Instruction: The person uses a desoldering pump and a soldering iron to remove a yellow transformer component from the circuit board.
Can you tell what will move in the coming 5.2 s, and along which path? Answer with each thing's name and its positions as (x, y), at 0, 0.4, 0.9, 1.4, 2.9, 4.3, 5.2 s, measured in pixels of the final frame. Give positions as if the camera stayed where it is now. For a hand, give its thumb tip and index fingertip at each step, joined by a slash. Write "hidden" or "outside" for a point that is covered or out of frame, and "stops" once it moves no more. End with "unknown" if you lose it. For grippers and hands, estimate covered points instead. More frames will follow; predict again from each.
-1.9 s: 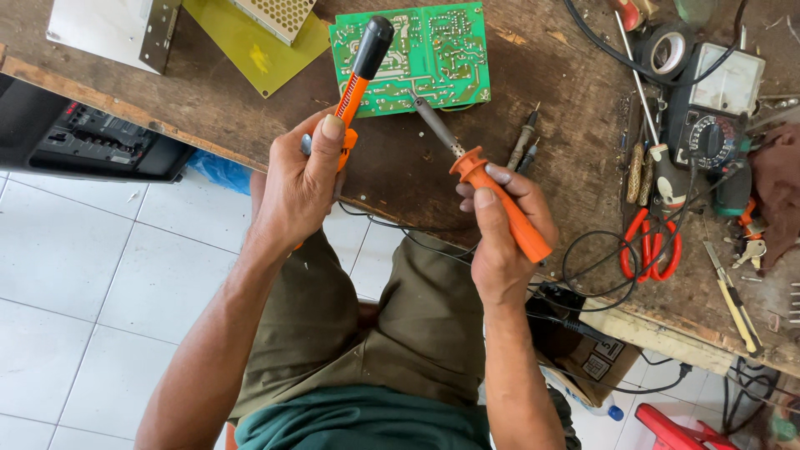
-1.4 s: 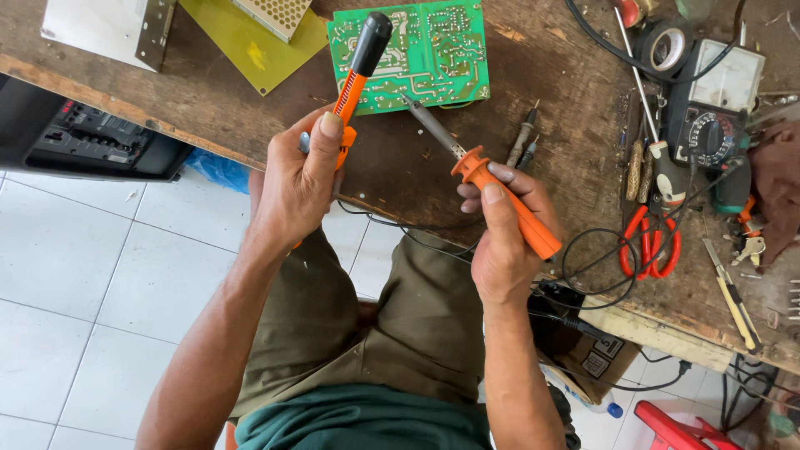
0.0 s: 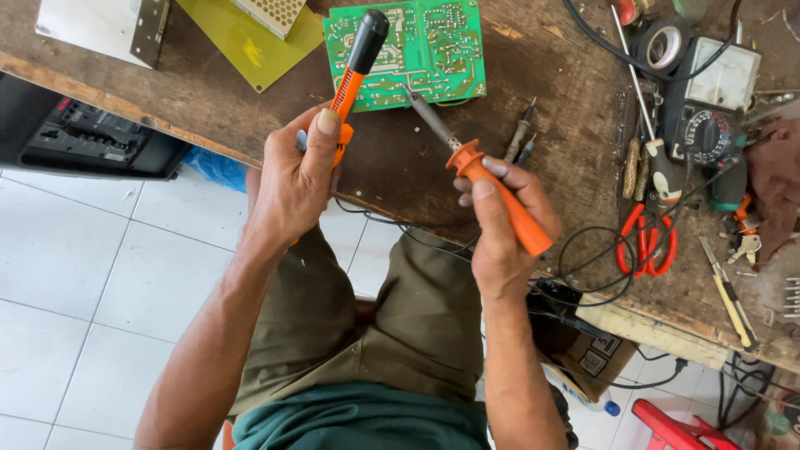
orange soldering iron: (475, 169) (477, 166) (474, 169) (472, 170) (477, 169) (502, 181) (513, 186)
orange desoldering pump: (336, 119) (331, 117) (321, 8) (379, 28) hidden (328, 81) (326, 81)
green circuit board: (406, 54) (406, 54) (406, 54) (406, 54) (406, 54) (421, 71) (420, 68)
left hand: (328, 122)/(356, 118) (320, 121)/(353, 115) outside/(279, 53) outside/(324, 36) unknown
right hand: (482, 192)/(486, 178) (480, 195)/(487, 181) (480, 192)/(487, 180) (477, 195)/(485, 183) (491, 193)/(495, 176) (524, 200)/(519, 187) (532, 211)/(532, 195)

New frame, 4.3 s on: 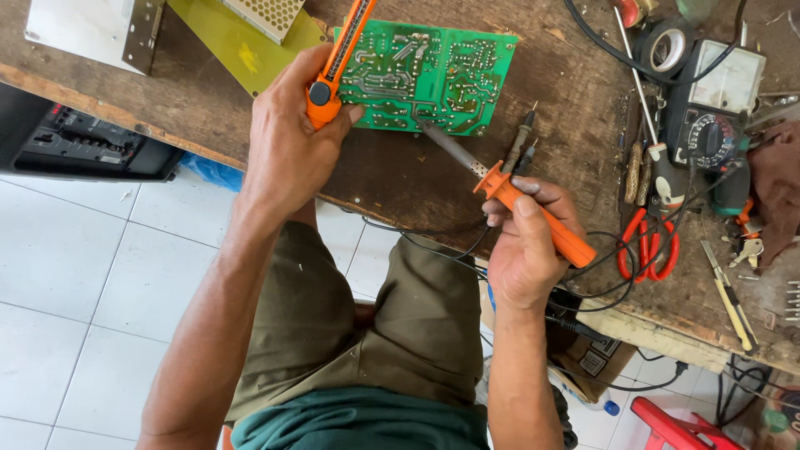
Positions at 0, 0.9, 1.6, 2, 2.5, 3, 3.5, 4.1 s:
orange soldering iron: (504, 190) (514, 195) (488, 187) (488, 182) (488, 183) (485, 181) (540, 167) (503, 178)
orange desoldering pump: (326, 90) (324, 90) (319, 88) (318, 86) (318, 86) (317, 88) (308, 129) (372, 276)
green circuit board: (421, 79) (420, 76) (408, 64) (402, 61) (402, 62) (403, 63) (414, 62) (414, 62)
left hand: (364, 116)/(347, 70) (364, 114)/(346, 70) (360, 114)/(338, 79) (358, 114)/(340, 89) (358, 113)/(341, 90) (357, 114)/(338, 89) (356, 155)/(327, 133) (451, 317)/(401, 273)
right hand: (526, 210)/(521, 196) (534, 221)/(534, 204) (503, 217)/(511, 195) (505, 208)/(510, 189) (500, 202)/(504, 185) (499, 202)/(502, 187) (554, 201)/(559, 174) (502, 235)/(507, 188)

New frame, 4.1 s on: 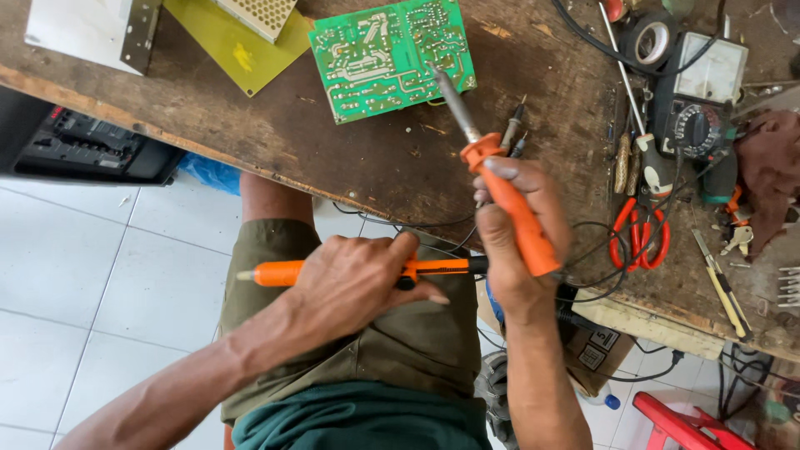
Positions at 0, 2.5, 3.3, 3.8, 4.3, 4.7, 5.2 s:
right hand: (491, 222)/(497, 178) (501, 183)/(513, 169) (500, 184)/(512, 169) (496, 184)/(502, 170) (485, 184)/(494, 176) stops

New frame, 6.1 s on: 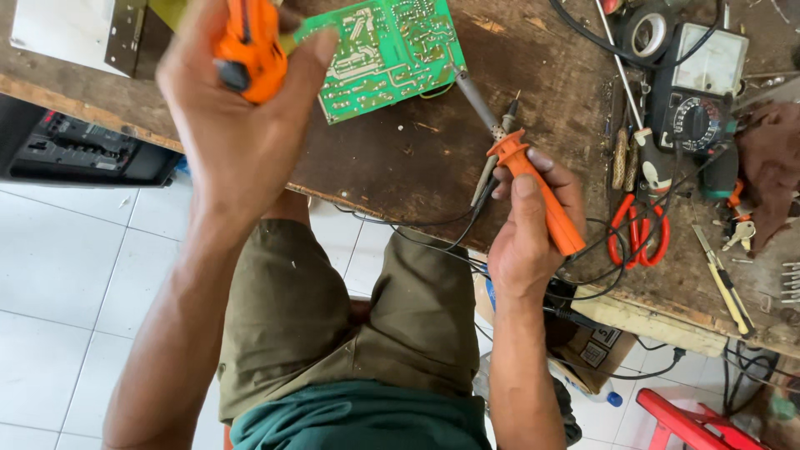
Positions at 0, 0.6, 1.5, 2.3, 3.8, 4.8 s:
orange soldering iron: (516, 159) (489, 183) (487, 187) (517, 129) (534, 166) (506, 164)
orange desoldering pump: (250, 50) (301, 90) (296, 97) (304, 67) (307, 139) (392, 302)
green circuit board: (385, 54) (386, 53) (394, 65) (405, 64) (391, 93) (397, 92)
left hand: (325, 30)/(276, 55) (342, 107)/(318, 86) (333, 119)/(315, 76) (337, 96)/(319, 69) (344, 162)/(304, 154) (469, 348)/(422, 294)
right hand: (527, 188)/(536, 166) (504, 208)/(510, 189) (508, 208)/(508, 195) (542, 123)/(535, 129) (560, 199)/(559, 177) (494, 213)/(506, 185)

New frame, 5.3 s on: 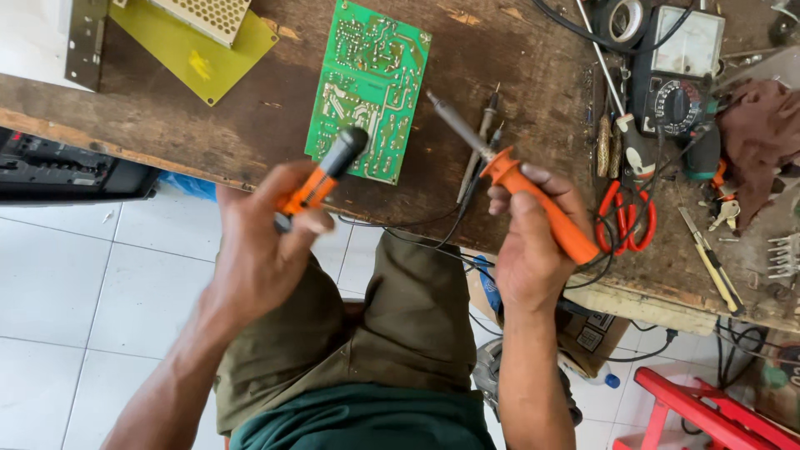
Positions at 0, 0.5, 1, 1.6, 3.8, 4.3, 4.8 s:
orange soldering iron: (510, 176) (493, 186) (488, 192) (487, 193) (479, 197) (478, 196) (532, 204)
orange desoldering pump: (304, 200) (295, 170) (276, 92) (374, 31) hidden hidden (211, 23)
left hand: (336, 222)/(333, 191) (309, 194)/(319, 162) (249, 110)/(323, 37) (363, 29)/(373, 63) outside/(433, 52) outside/(347, 29) (256, 12)/(185, 13)
right hand: (527, 206)/(533, 182) (507, 210)/(512, 191) (501, 217)/(507, 199) (499, 221)/(507, 201) (489, 222)/(496, 206) (489, 222)/(495, 206) (547, 238)/(551, 217)

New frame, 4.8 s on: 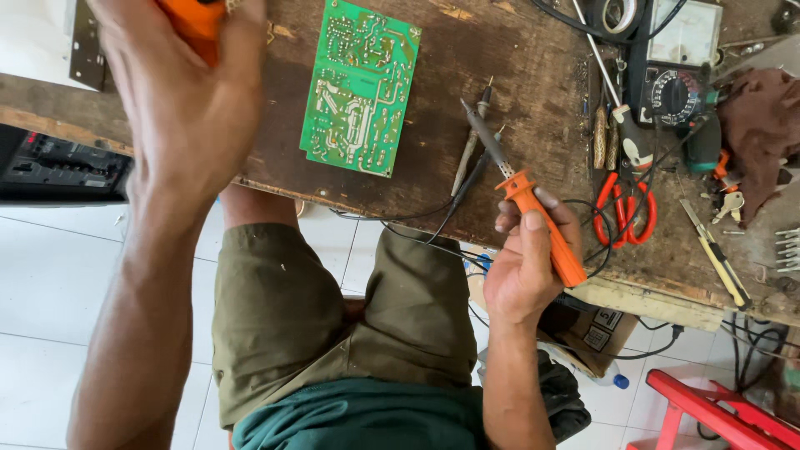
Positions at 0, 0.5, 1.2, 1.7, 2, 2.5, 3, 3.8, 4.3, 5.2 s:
orange soldering iron: (521, 193) (670, 242) outside outside outside outside hidden hidden hidden hidden
orange desoldering pump: (198, 22) (223, 76) (227, 70) (230, 66) stops
green circuit board: (360, 87) (360, 87) (363, 89) (361, 92) (360, 86) (376, 82) (381, 88) (378, 83) (378, 82) (349, 71)
left hand: (238, 9)/(168, 11) (307, 110)/(270, 35) (383, 163)/(367, 109) (364, 161)/(357, 100) (380, 158)/(367, 114) (328, 120)/(343, 92) (339, 127)/(353, 95) (338, 119)/(354, 89) (337, 118)/(354, 91) (314, 103)/(282, 54)
right hand: (536, 225)/(540, 205) (688, 277)/(694, 257) outside outside outside outside (424, 174)/(442, 157) (367, 122)/(376, 111) (368, 123)/(373, 108) (413, 132)/(413, 125)

